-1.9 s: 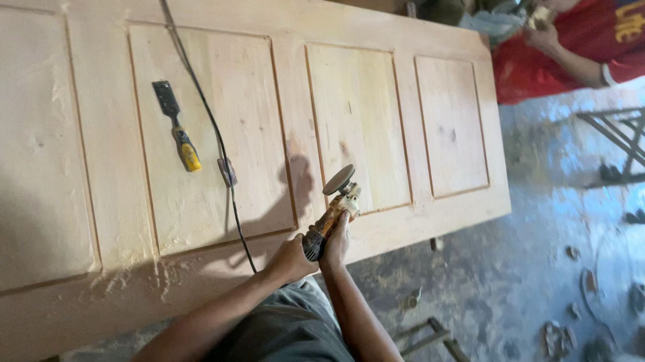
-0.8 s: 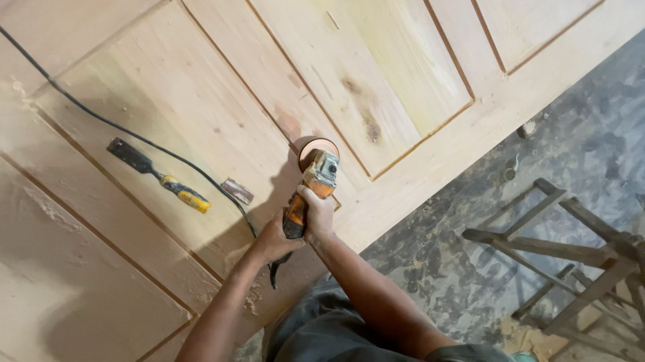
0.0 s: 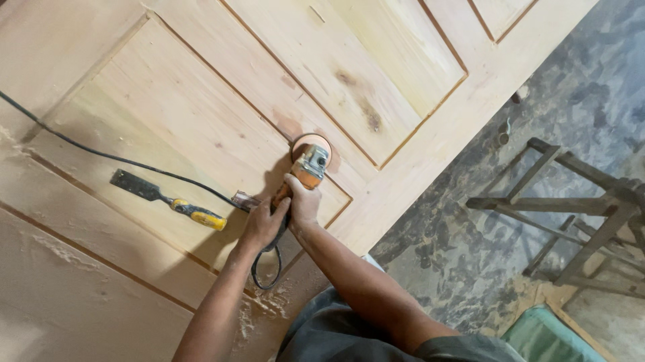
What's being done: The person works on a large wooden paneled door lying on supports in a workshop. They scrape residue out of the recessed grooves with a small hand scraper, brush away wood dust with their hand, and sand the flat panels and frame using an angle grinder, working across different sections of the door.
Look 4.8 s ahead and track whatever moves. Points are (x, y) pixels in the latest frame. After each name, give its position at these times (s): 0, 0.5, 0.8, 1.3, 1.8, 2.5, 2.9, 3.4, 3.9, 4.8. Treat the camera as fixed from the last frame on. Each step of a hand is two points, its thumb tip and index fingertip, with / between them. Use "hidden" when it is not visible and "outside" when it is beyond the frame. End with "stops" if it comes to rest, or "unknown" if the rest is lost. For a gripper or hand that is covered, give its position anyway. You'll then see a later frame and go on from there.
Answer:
orange angle grinder: (301, 177) (237, 133) (256, 157) (318, 185) (243, 138) (312, 178) (317, 169) (243, 92) (295, 141) (252, 143)
left hand: (288, 199)/(283, 201) (222, 150)/(226, 155) (240, 171)/(240, 181) (302, 201)/(293, 208) (230, 153)/(236, 161) (295, 197)/(294, 214) (298, 184)/(297, 197) (233, 104)/(243, 122) (283, 150)/(282, 167) (240, 155)/(251, 172)
right hand: (289, 175)/(292, 172) (218, 121)/(225, 125) (241, 146)/(246, 149) (309, 180)/(309, 180) (223, 132)/(226, 134) (301, 175)/(301, 175) (305, 161)/(307, 159) (222, 77)/(234, 91) (280, 132)/(282, 133) (237, 136)/(241, 139)

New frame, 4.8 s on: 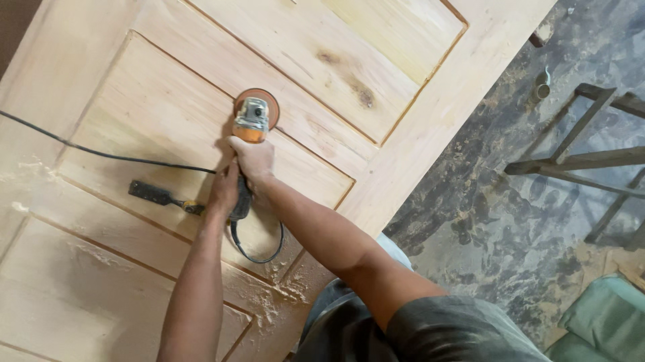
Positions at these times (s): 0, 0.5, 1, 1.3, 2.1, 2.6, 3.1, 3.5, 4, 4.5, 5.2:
orange angle grinder: (248, 138) (306, 166) (369, 205) (358, 197) (263, 237) (171, 347) (199, 361) (197, 304) (207, 284) (207, 284) (218, 294)
small flat metal scraper: (251, 185) (251, 185) (251, 185) (251, 185) (251, 185) (260, 186) (267, 188) (325, 192) (367, 202) (393, 175) (442, 88)
left hand: (239, 151)/(254, 167) (292, 180)/(294, 189) (357, 239)/(353, 221) (348, 238)/(333, 220) (312, 257)/(300, 238) (241, 336)/(228, 325) (258, 337)/(239, 346) (247, 291)/(234, 297) (252, 274)/(233, 281) (246, 274)/(224, 296) (359, 190)/(335, 182)
right hand: (229, 134)/(236, 136) (290, 163)/(295, 161) (357, 199)/(358, 193) (343, 195)/(344, 187) (283, 215)/(261, 208) (230, 187)/(219, 173) (260, 195)/(260, 186) (333, 201)/(327, 186) (366, 206)/(358, 193) (387, 177)/(391, 173) (446, 86)/(449, 97)

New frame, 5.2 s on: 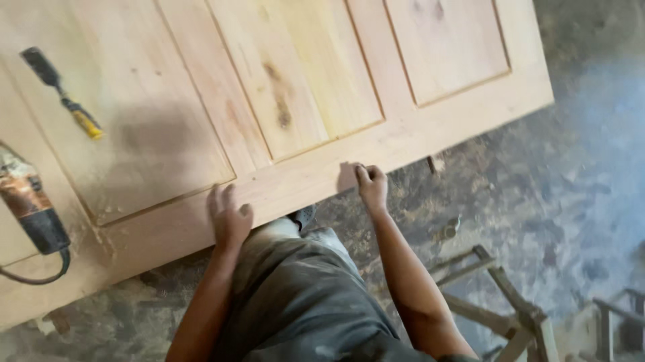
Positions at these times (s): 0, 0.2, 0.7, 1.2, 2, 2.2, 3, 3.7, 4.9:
small flat metal scraper: (357, 168) (358, 165) (335, 164) (347, 156) (356, 130) (358, 129) (337, 132) stops
left hand: (245, 204)/(229, 184) (245, 162)/(217, 144) (231, 107)/(203, 102) (236, 104)/(200, 93) (251, 188)/(229, 202) (259, 190)/(233, 202) (256, 185)/(235, 199) stops
right hand: (358, 166)/(358, 176) (357, 163)/(358, 176) (332, 163)/(337, 170) (343, 158)/(348, 162) (357, 133)/(362, 130) (361, 131)/(362, 125) (334, 133)/(332, 128) (332, 130)/(331, 127) (325, 134)/(333, 130)

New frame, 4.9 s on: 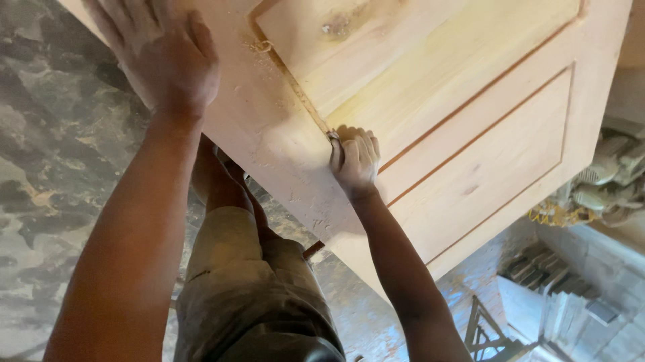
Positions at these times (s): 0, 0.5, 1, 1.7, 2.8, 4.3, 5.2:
small flat metal scraper: (334, 138) (320, 118) (329, 132) (304, 90) (351, 166) (305, 114) (287, 80)
left hand: (188, 11)/outside (191, 15)/outside (186, 14)/outside (194, 13)/outside (194, 3)/outside (164, 27)/outside (186, 15)/outside
right hand: (322, 117)/(332, 129) (326, 122)/(331, 135) (328, 124)/(334, 126) (309, 100)/(317, 95) (348, 154)/(354, 157) (311, 124)/(305, 122) (284, 77)/(277, 77)

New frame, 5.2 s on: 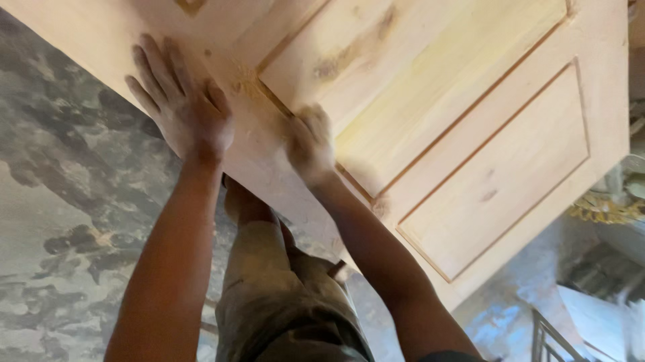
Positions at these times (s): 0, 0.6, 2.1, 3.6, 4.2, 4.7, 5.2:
small flat metal scraper: (293, 119) hidden (330, 160) (288, 115) (253, 82) (276, 113) (293, 142)
left hand: (206, 81)/(163, 39) (191, 81)/(157, 38) (197, 79)/(158, 42) (207, 82)/(167, 42) (205, 77)/(165, 40) (187, 82)/(154, 40) (177, 75)/(131, 41)
right hand: (291, 116)/(285, 118) (296, 137)/(287, 128) (339, 171)/(339, 168) (297, 122)/(300, 115) (270, 116)/(267, 99) (288, 134)/(280, 116) (306, 162)/(303, 157)

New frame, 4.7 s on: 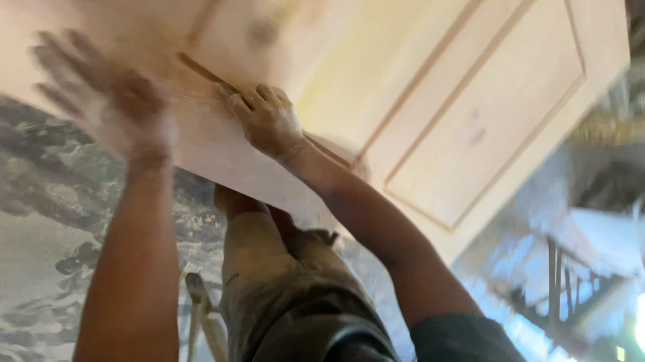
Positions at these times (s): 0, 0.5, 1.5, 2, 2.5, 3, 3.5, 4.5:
small flat metal scraper: (228, 90) (259, 120) (304, 156) (349, 153) (362, 148) (396, 103) outside (430, 38)
left hand: (116, 75)/(61, 33) (106, 69)/(40, 41) (101, 59)/(27, 20) (97, 65)/(24, 27) (346, 39)/outside (350, 40)/outside (342, 52)/(345, 6) (343, 52)/(350, 9)
right hand: (247, 111)/(233, 93) (278, 138)/(274, 133) (306, 165)/(300, 156) (345, 166)/(350, 161) (360, 147)/(357, 153) (394, 103)/(395, 101) outside (427, 51)/(424, 53)

